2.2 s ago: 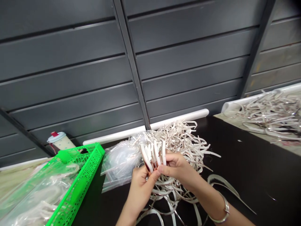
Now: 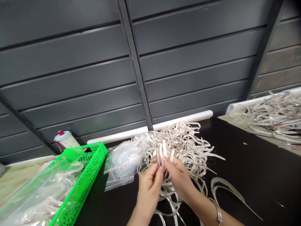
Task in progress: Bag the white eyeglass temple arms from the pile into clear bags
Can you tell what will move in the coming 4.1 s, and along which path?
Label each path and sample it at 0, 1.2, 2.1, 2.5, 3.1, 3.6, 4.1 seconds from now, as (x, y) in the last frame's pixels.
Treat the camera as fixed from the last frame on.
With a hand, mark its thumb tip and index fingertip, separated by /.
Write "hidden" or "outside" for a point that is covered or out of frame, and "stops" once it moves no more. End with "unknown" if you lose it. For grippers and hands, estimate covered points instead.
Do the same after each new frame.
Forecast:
bunch of white eyeglass temple arms: (163, 157) (191, 153) (188, 150) (171, 155) (176, 153) (177, 151) (176, 154)
clear zip bag: hidden hidden (130, 162) (158, 148) (161, 148) (164, 155) (154, 157)
left hand: (163, 166)/(165, 177) (131, 164)/(129, 161) (130, 155)/(129, 161) (160, 169)/(160, 176) (160, 172)/(156, 179) (159, 171)/(155, 178) (142, 164)/(149, 162)
right hand: (162, 156)/(153, 160) (175, 165)/(177, 177) (173, 154)/(175, 166) (155, 163)/(158, 167) (157, 165)/(162, 167) (161, 163)/(165, 170) (156, 165)/(160, 171)

